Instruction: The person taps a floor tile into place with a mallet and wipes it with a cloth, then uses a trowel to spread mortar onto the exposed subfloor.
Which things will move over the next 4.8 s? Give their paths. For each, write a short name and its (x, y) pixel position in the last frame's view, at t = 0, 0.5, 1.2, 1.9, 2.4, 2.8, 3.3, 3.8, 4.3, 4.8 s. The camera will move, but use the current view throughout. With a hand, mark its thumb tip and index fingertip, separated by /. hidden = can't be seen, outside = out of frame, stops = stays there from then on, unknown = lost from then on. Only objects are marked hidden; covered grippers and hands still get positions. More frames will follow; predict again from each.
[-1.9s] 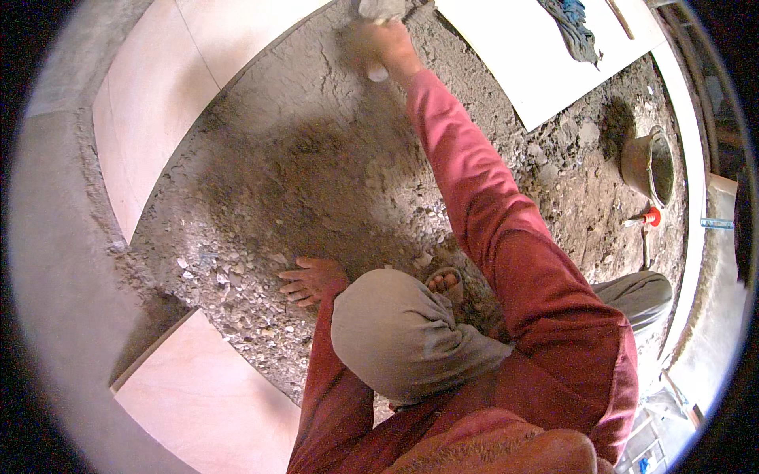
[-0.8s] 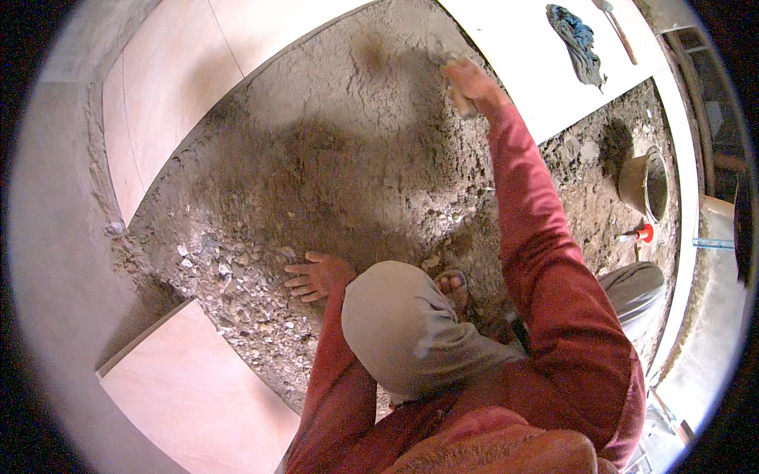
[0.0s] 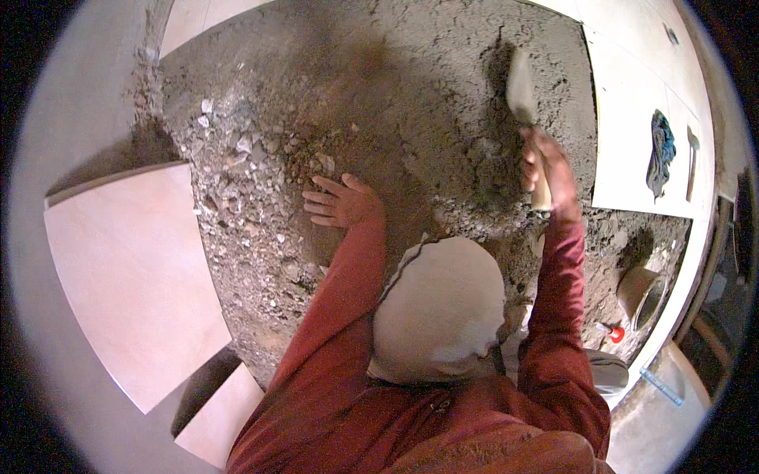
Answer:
steel trowel with wooden handle: (522, 97) (497, 31) (614, 124) (578, 148) (633, 136) (635, 149) (614, 121) (605, 82) outside (208, 39)
left hand: (344, 175)/(314, 178) (350, 175)/(319, 178) (350, 167)/(321, 168) (267, 242)/(264, 228) (524, 318)/(548, 230) (519, 318)/(523, 299) (515, 311)/(517, 298) (186, 208)/(181, 209) (226, 228)/(213, 242) (231, 229)/(214, 245)
right hand: (540, 136)/(526, 133) (493, 31)/(493, 37) (651, 173)/(638, 155) (607, 184)/(605, 169) (641, 168)/(644, 159) (649, 178)/(653, 175) (635, 154)/(644, 148) (633, 129)/(636, 115) (487, 37)/(493, 13) (221, 40)/(226, 24)

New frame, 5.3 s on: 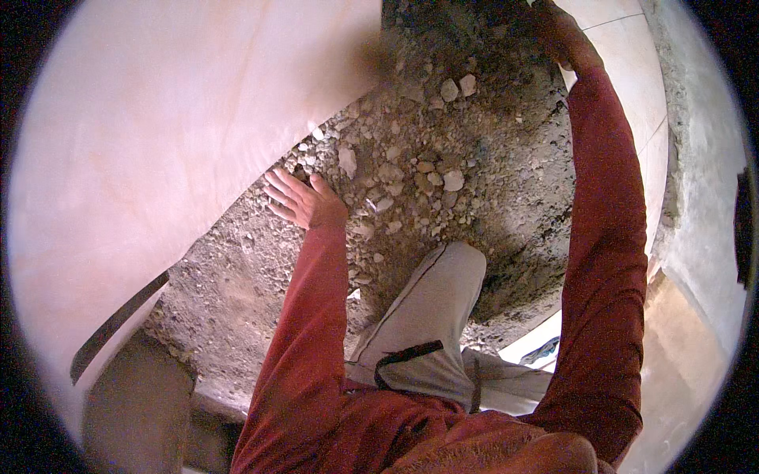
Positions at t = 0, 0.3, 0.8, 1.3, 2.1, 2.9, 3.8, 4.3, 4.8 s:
steel trowel with wooden handle: (566, 87) (572, 92) (581, 100) (567, 102) (544, 107) (518, 55) (516, 158) (491, 164) (523, 308)
left hand: (315, 174)/(278, 171) (316, 171)/(278, 166) (312, 171)/(277, 166) (311, 169)/(275, 166) (312, 168)/(277, 163) (312, 172)/(276, 168) (309, 158)/(277, 156) (303, 159)/(275, 153) (300, 144)/(268, 138)
right hand: (535, 19)/(540, 14) (541, 11)/(547, 2) (582, 135)/(590, 120) (588, 139)/(593, 126) (521, 146)/(537, 135) (517, 97)/(521, 69) (503, 209)/(502, 191) (496, 198)/(482, 206) (519, 341)/(519, 334)

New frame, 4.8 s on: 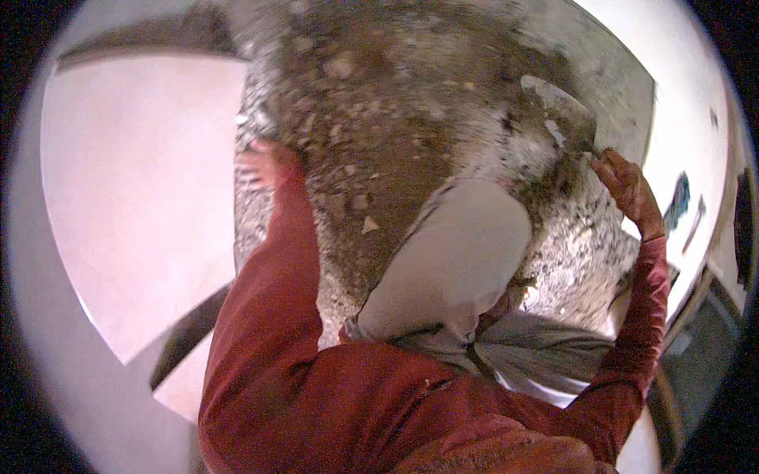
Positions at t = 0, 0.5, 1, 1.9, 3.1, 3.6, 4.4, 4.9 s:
steel trowel with wooden handle: (567, 121) (643, 231) (613, 254) (712, 242) (653, 197) (635, 182) (647, 186) (635, 176)
left hand: (255, 139)/(233, 150) (327, 104)/(308, 86) (573, 75)/(556, 17) (573, 275)/(576, 243) (563, 252)/(570, 235) (553, 263)/(554, 251) (549, 281)/(560, 260) (544, 277)/(557, 248)
right hand: (599, 168)/(598, 163) (644, 262)/(647, 260) (585, 291)/(594, 275) (698, 255)/(701, 255) (651, 227)/(655, 222) (645, 215)/(650, 213) (649, 228)/(655, 226) (636, 216)/(644, 201)

